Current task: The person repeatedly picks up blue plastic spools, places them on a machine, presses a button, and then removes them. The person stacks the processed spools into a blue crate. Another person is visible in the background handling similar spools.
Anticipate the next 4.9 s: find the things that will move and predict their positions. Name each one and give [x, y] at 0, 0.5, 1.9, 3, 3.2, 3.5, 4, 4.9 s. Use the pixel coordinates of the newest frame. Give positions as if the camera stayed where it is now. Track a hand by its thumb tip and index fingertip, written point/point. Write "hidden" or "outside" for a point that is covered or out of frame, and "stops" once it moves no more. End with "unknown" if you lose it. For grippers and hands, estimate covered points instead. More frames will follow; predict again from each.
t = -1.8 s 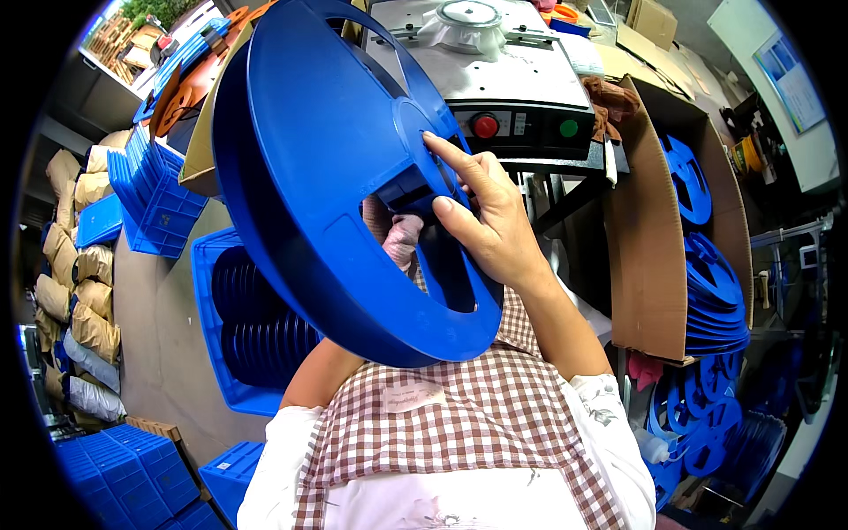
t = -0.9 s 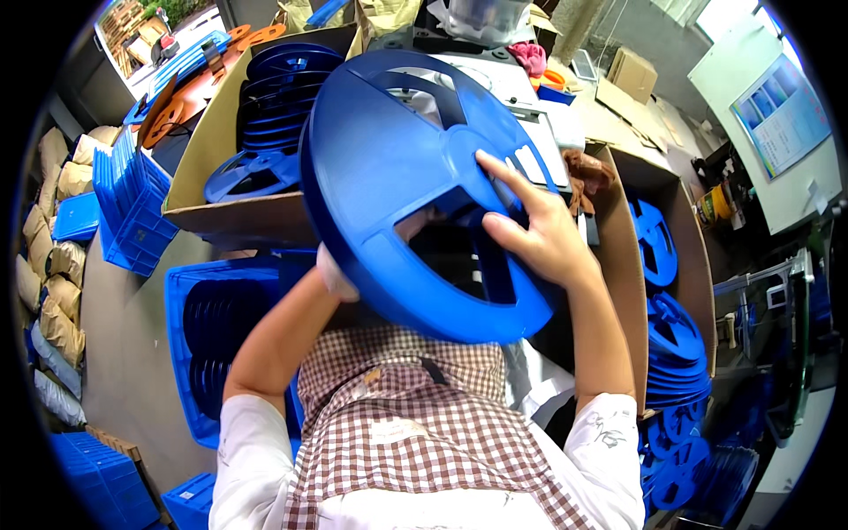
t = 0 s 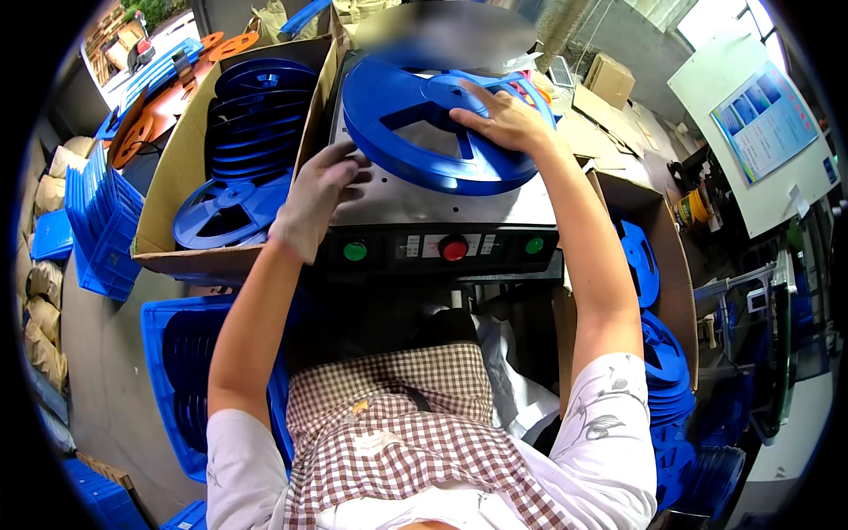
blue plastic spool: [448, 126] [409, 105] [422, 102] [137, 400] [164, 399] [209, 365] [219, 377] hidden
left hand: [353, 170]/[360, 146] [305, 241]/[283, 198] [341, 140]/[345, 107] [76, 437]/[77, 405] [118, 405]/[114, 388] [174, 359]/[175, 346] [207, 376]/[207, 368] [230, 295]/[241, 272]
right hand: [456, 113]/[471, 82] [498, 227]/[518, 201] [458, 373]/[456, 362] [469, 353]/[463, 349] [457, 343]/[453, 341] [461, 341]/[457, 338] [452, 337]/[449, 335] [650, 277]/[651, 268]

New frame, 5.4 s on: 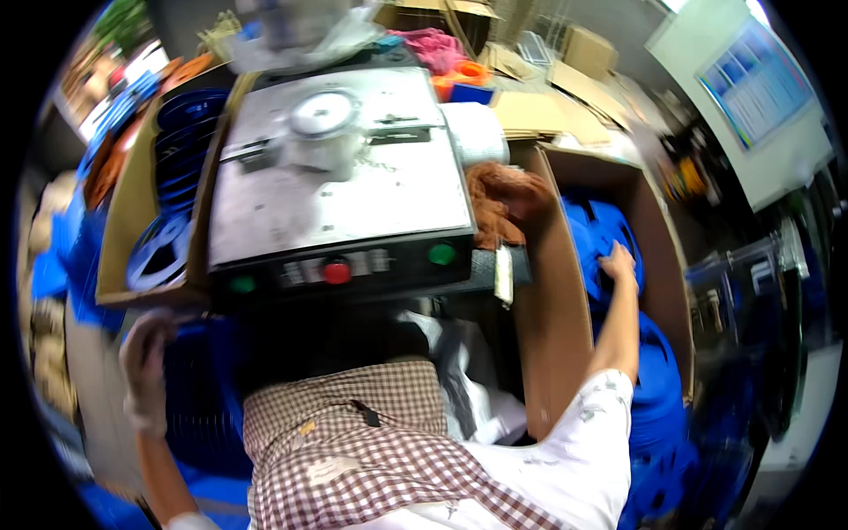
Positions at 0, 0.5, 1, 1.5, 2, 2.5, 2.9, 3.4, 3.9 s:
blue spool half with raised hub: [607, 245] [643, 223] [607, 259] [589, 265] [598, 246] [406, 389] [427, 417] [252, 371] [224, 390]
flat blue spool half: [159, 252] [170, 244] [190, 232] [161, 243] [129, 322] [314, 412] [361, 413] [184, 383] [169, 405]
left hand: [160, 336]/[164, 319] [155, 245]/[152, 228] [172, 257]/[159, 237] [135, 250]/[138, 229] [121, 343]/[95, 296] [267, 417]/[270, 438] [322, 499]/[272, 408] [253, 433]/[255, 380] [245, 429]/[227, 358]
right hand: [600, 261]/[616, 239] [646, 273]/[656, 233] [629, 312]/[615, 270] [595, 251]/[613, 279] [594, 276]/[599, 266] [400, 450]/[368, 401] [375, 465]/[327, 396] [273, 419]/[263, 356] [267, 436]/[258, 366]

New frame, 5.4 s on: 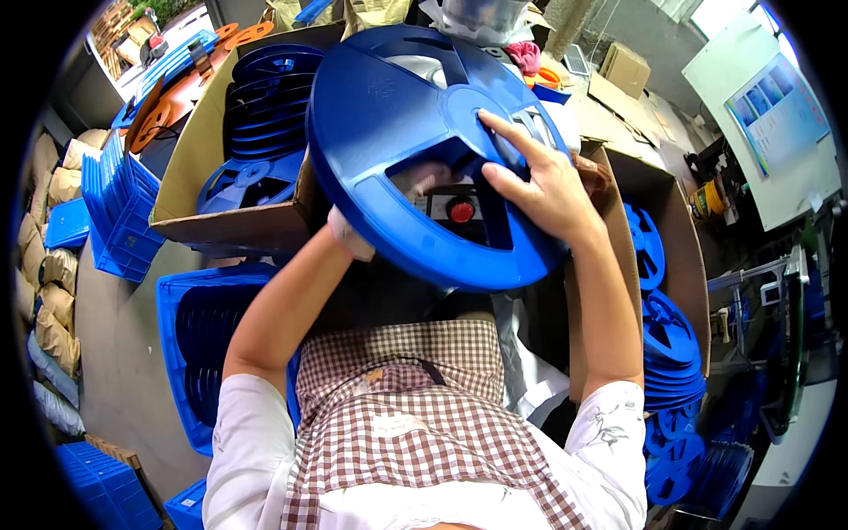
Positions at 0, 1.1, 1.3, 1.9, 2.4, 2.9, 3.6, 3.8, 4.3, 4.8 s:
blue spool half with raised hub: [444, 148] [464, 86] [464, 86] [464, 86] [464, 86] [464, 86] [466, 81] [424, 69] [138, 334] [214, 330]
flat blue spool half: [424, 166] [461, 104] [461, 104] [461, 104] [461, 104] [461, 104] [465, 101] [434, 93] [151, 347] [226, 339]
blue spool half with raised hub: [643, 246] [643, 246] [643, 246] [643, 246] [643, 246] [629, 241] [717, 237] [739, 274] [633, 273] [557, 265]
left hand: [436, 183]/[448, 157] [364, 216]/[335, 162] [351, 207]/[331, 160] [357, 276]/[355, 243] [515, 331]/[531, 314] [369, 322]/[389, 306] [434, 133]/[444, 107] [385, 93]/[399, 81] [119, 388]/[109, 364] [205, 345]/[204, 339]
right hand: [486, 172]/[486, 113] [554, 215]/[583, 183] [538, 213]/[557, 190] [628, 231]/[636, 223] [666, 345]/[675, 331] [626, 233]/[646, 234] [698, 248]/[694, 236] [728, 281]/[718, 248] [653, 273]/[623, 225] [555, 253]/[516, 201]

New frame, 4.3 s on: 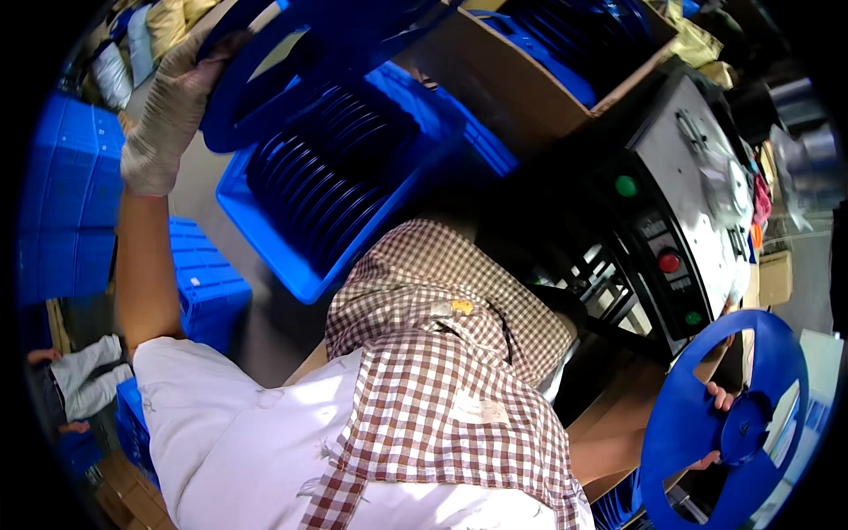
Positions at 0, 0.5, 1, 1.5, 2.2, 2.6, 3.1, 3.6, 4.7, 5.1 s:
blue spool half with raised hub: [318, 40] [362, 116] [351, 166] hidden hidden hidden hidden hidden hidden hidden
flat blue spool half: [318, 64] [365, 134] [359, 175] hidden hidden hidden hidden hidden hidden hidden
blue spool half with raised hub: [729, 424] [746, 385] [740, 315] [692, 136] [756, 291] [755, 328] [739, 354] [735, 385] [735, 281] [733, 182]
flat blue spool half: [537, 53] [537, 53] [537, 53] [537, 53] [537, 53] [537, 53] [530, 59] [525, 57] [573, 197] [559, 214]
left hand: [223, 70]/[240, 38] [340, 121]/[343, 115] [350, 146]/[357, 141] [405, 119]/[418, 103] [512, 21]/[534, 11] [523, 51]/[511, 28] [489, 33]/[488, 32] [492, 29]/[478, 24] [452, 100]/[445, 101] [435, 136]/[425, 141]
right hand: [730, 435]/[743, 390] [741, 374]/[743, 318] [718, 275]/[707, 226] [660, 163]/[639, 123] [740, 319]/[736, 266] [734, 374]/[737, 325] [716, 396]/[717, 352] [707, 424]/[715, 373] [734, 309]/[747, 300] [736, 192]/[749, 191]

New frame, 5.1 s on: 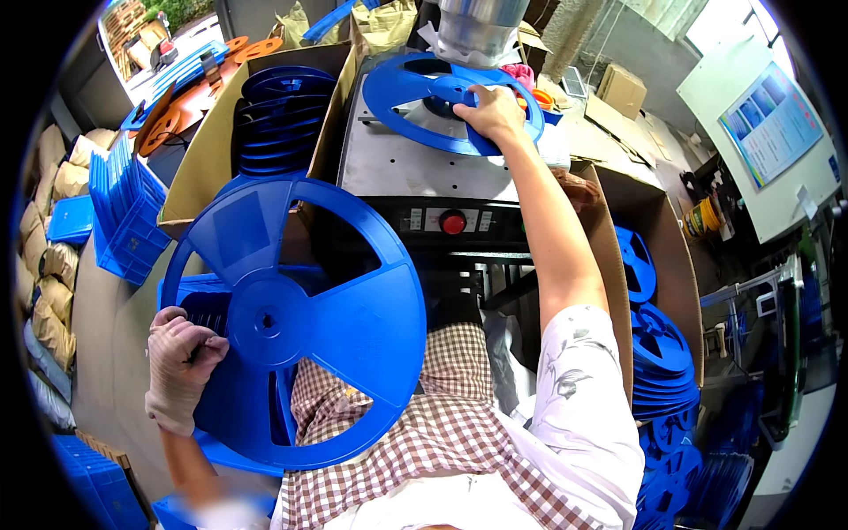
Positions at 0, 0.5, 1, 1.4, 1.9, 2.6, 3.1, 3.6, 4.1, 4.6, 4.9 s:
flat blue spool half: [285, 322] [365, 309] [362, 332] [367, 345] [352, 363] [398, 337] [404, 324] [303, 375] [319, 357] [289, 366] [308, 357]
small knife with white wrapped handle: [567, 257] [567, 257] [565, 242] [611, 235] [347, 319] [374, 299] [376, 282] [302, 308] [312, 299] [300, 303] [287, 335]
left hand: [213, 341]/[210, 348] [274, 283]/[269, 268] [252, 257]/[268, 233] [304, 257]/[322, 242] [304, 293]/[327, 262] [260, 420]/[257, 417] [262, 400]/[255, 394] [256, 401]/[299, 379] [299, 373]/[326, 343] [299, 385]/[344, 363] [315, 391]/[352, 371]
right hand: [457, 107]/[473, 89] [469, 277]/[462, 241] [562, 243]/[581, 231] [584, 238]/[584, 224] [378, 310]/[358, 296] [383, 299]/[389, 290] [382, 282]/[388, 272] [316, 303]/[315, 286] [324, 295]/[323, 281] [321, 297]/[310, 283] [312, 329]/[299, 313]

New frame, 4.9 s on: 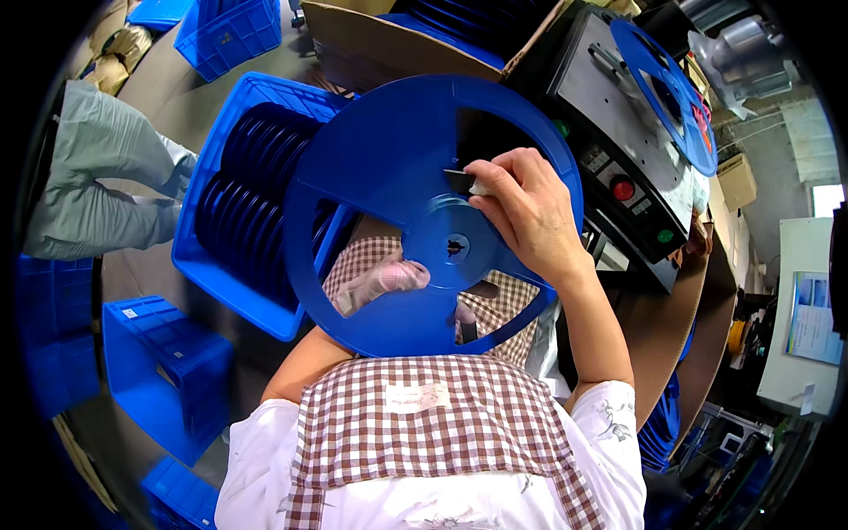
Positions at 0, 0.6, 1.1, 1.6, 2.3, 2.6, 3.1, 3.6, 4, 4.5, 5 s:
flat blue spool half: [437, 223] [435, 221] [436, 220] [434, 217] [410, 217] [414, 219] [415, 220] [413, 220] [413, 220] [420, 223] [404, 208]
small knife with white wrapped handle: [474, 184] [474, 180] [540, 175] [498, 170] [556, 191] [548, 167] [547, 168] [550, 169] [547, 167] [534, 205] [468, 121]
left hand: [424, 266]/[460, 264] [438, 279]/[470, 248] [424, 266]/[462, 252] [432, 269]/[455, 237] [412, 270]/[450, 229] [421, 273]/[439, 239] [420, 269]/[433, 240] [425, 280]/[433, 241] [421, 243]/[422, 233] [416, 248]/[454, 245] [418, 264]/[432, 230]
right hand: [474, 195]/[474, 169] [474, 190]/[467, 161] [518, 182]/[509, 148] [502, 179]/[503, 157] [548, 179]/[518, 141] [506, 177]/[505, 159] [504, 168]/[504, 150] [507, 170]/[509, 153] [504, 168]/[505, 154] [503, 205]/[501, 184] [472, 153]/[448, 143]

